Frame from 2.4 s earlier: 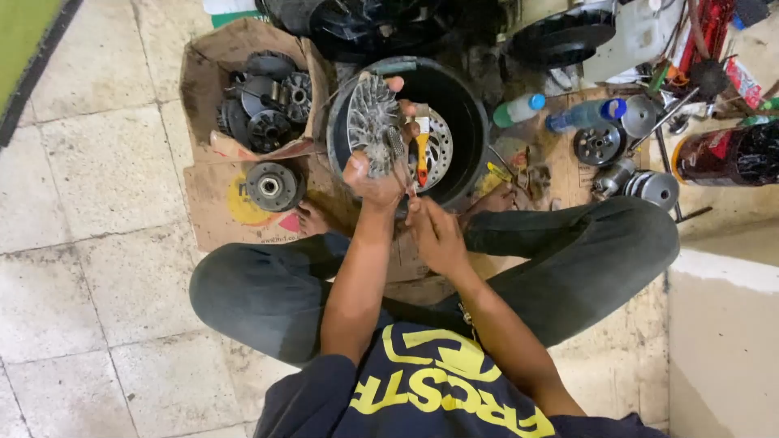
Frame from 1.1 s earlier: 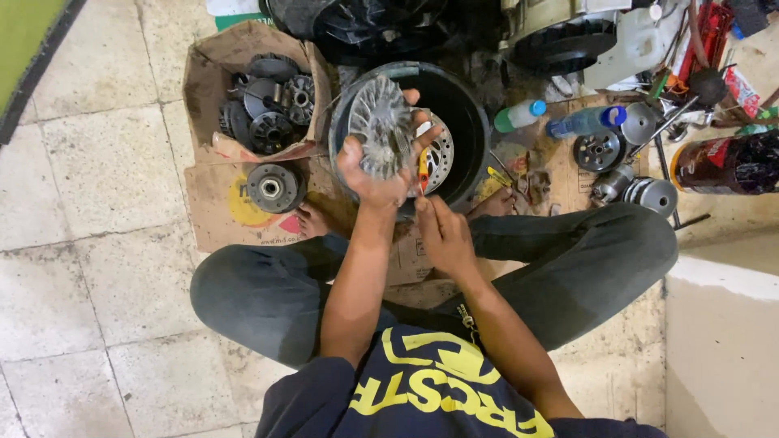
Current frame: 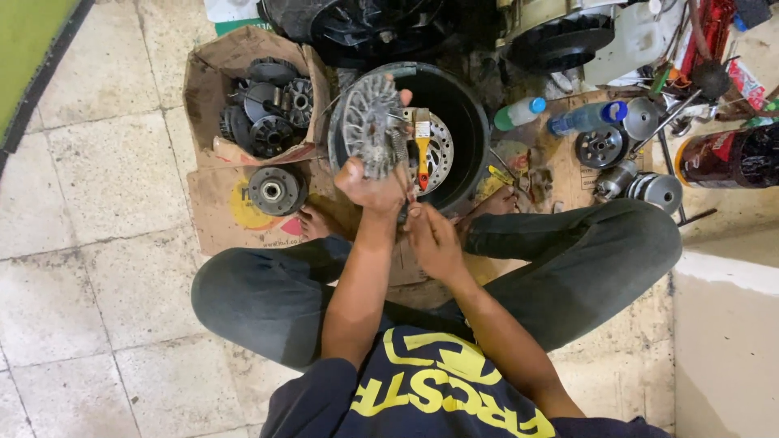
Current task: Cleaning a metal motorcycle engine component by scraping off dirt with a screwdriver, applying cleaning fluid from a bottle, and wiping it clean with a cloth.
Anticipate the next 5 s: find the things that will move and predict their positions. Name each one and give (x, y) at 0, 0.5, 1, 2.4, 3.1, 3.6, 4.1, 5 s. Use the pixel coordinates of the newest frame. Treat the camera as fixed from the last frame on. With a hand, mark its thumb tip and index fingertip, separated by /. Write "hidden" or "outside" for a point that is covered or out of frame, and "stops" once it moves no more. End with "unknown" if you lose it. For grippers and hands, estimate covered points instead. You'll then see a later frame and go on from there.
finned metal pulley disc: (374, 125) (375, 123) (354, 120) (376, 126) (379, 120) (388, 124) (375, 123) (375, 120)
left hand: (335, 159)/(373, 83) (339, 154)/(376, 89) (322, 148)/(349, 76) (330, 131)/(386, 92) (349, 123)/(385, 89) (365, 139)/(389, 87) (354, 140)/(368, 87) (342, 133)/(373, 85)
right hand: (419, 208)/(408, 233) (418, 208)/(408, 239) (425, 240)/(417, 250) (429, 202)/(417, 228) (424, 212)/(422, 228) (429, 207)/(425, 234) (423, 227)/(415, 239) (431, 209)/(423, 236)

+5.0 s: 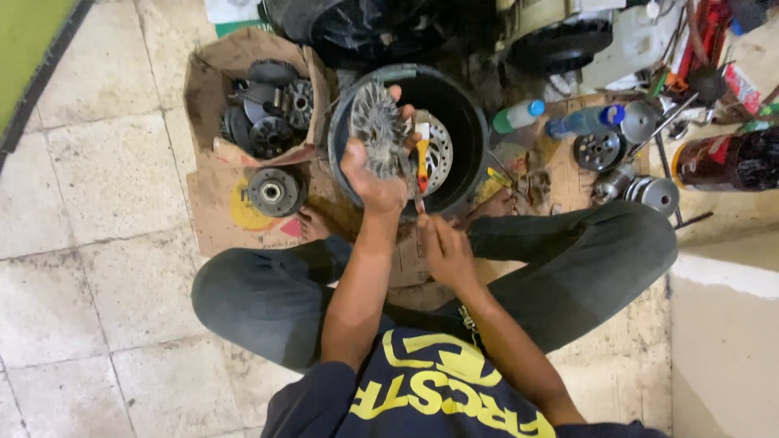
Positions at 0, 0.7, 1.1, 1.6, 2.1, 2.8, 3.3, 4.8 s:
left hand: (346, 139)/(377, 93) (368, 143)/(383, 100) (359, 145)/(386, 91) (373, 156)/(387, 96) (361, 159)/(385, 98) (347, 144)/(398, 99) (356, 144)/(389, 93) (326, 135)/(371, 92)
right hand: (433, 217)/(424, 243) (429, 223)/(425, 226) (427, 226)/(419, 242) (429, 218)/(420, 221) (425, 220)/(424, 250) (434, 202)/(425, 231) (434, 216)/(432, 246) (431, 213)/(426, 240)

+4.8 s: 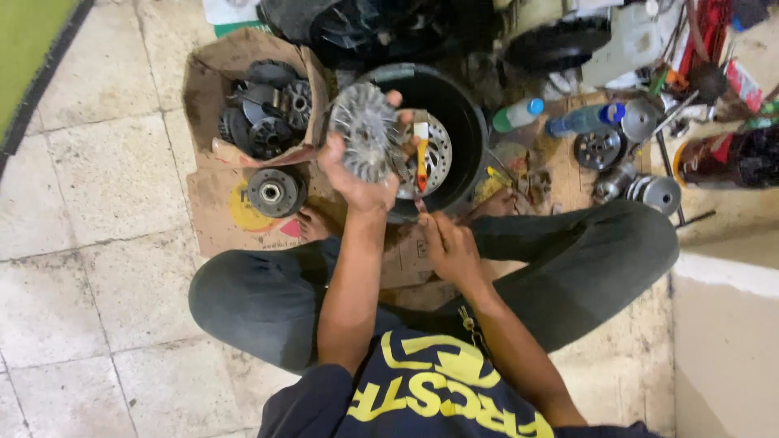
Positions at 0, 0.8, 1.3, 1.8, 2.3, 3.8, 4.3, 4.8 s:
finned metal pulley disc: (366, 130) (377, 131) (365, 124) (385, 131) (375, 130) (361, 120) (362, 125) (372, 129)
left hand: (322, 136)/(367, 91) (346, 137)/(379, 93) (338, 137)/(366, 86) (362, 151)/(394, 98) (347, 147)/(384, 96) (319, 133)/(364, 84) (339, 151)/(369, 86) (347, 155)/(389, 98)
right hand: (429, 213)/(424, 240) (425, 217)/(418, 214) (438, 236)/(432, 246) (433, 214)/(426, 246) (424, 215)/(417, 239) (420, 203)/(416, 233) (438, 233)/(426, 238) (422, 223)/(416, 233)

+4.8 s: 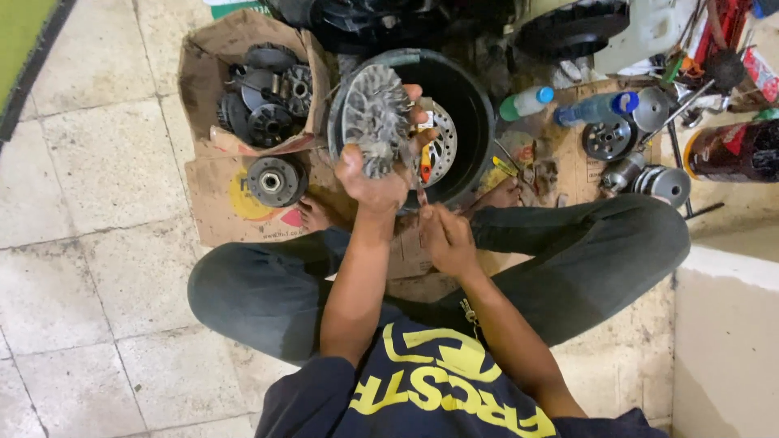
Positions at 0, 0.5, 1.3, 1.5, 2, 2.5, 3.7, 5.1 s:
finned metal pulley disc: (375, 118) (385, 122) (370, 121) (359, 111) (375, 119) (369, 130) (416, 134) (419, 125)
thin red-handled scraping tool: (420, 191) (427, 186) (423, 167) (434, 171) stops
blue plastic bottle with dark blue cap: (595, 109) (595, 109) (595, 109) (595, 109) (595, 109) (578, 119) outside (728, 104)
left hand: (349, 146)/(393, 85) (344, 143)/(406, 88) (322, 107)/(388, 91) (314, 102)/(367, 76) (338, 106)/(380, 86) (333, 119)/(377, 102) (378, 120)/(425, 107) (384, 110)/(419, 96)
right hand: (427, 215)/(421, 225) (434, 203)/(419, 215) (418, 164)/(427, 165) (438, 159)/(454, 148) (578, 135)/(547, 144) (580, 119)/(552, 118) (542, 129)/(613, 61) (596, 147)/(597, 87)

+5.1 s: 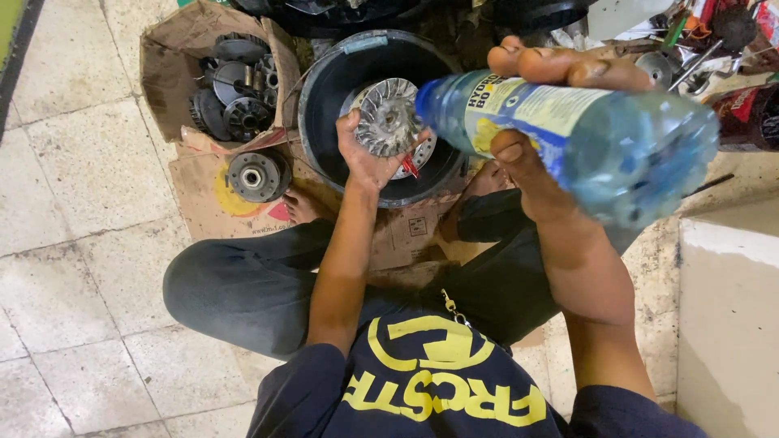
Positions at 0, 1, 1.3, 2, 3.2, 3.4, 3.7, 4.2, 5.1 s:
left hand: (350, 104)/(389, 85) (342, 103)/(397, 86) (358, 106)/(402, 88) (359, 105)/(401, 88) (365, 95)/(415, 104) (360, 95)/(413, 102) (354, 92)/(399, 92) (348, 98)/(395, 90) (364, 92)/(415, 105)
right hand: (548, 140)/(550, 72) (483, 166)/(559, 106) (483, 165)/(555, 95) (490, 178)/(556, 109) (485, 190)/(550, 124) (484, 193)/(540, 129) (479, 193)/(541, 125) (485, 200)/(545, 126) (482, 187)/(546, 122)

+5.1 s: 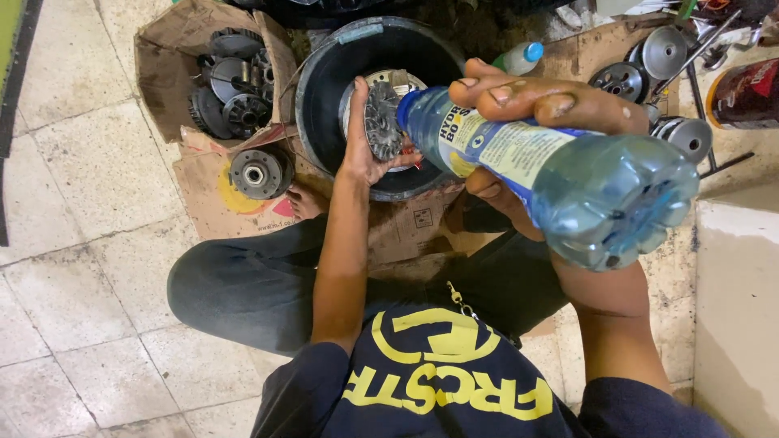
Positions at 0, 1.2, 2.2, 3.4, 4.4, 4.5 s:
finned metal pulley disc: (382, 120) (377, 111) (374, 110) (362, 106) (368, 110) (368, 111)
blue plastic bottle with dark blue cap: (548, 164) (540, 173) (543, 172) (551, 167) (570, 154) (569, 155)
left hand: (355, 83)/(411, 94) (356, 90)/(375, 82) (333, 93)/(396, 84) (314, 103)/(369, 72) (314, 104)/(383, 74) (315, 105)/(383, 75)
right hand: (470, 185)/(534, 116) (462, 201)/(510, 126) (465, 207)/(516, 125) (473, 189)/(536, 119) (478, 183)/(551, 114) (479, 182)/(552, 113)

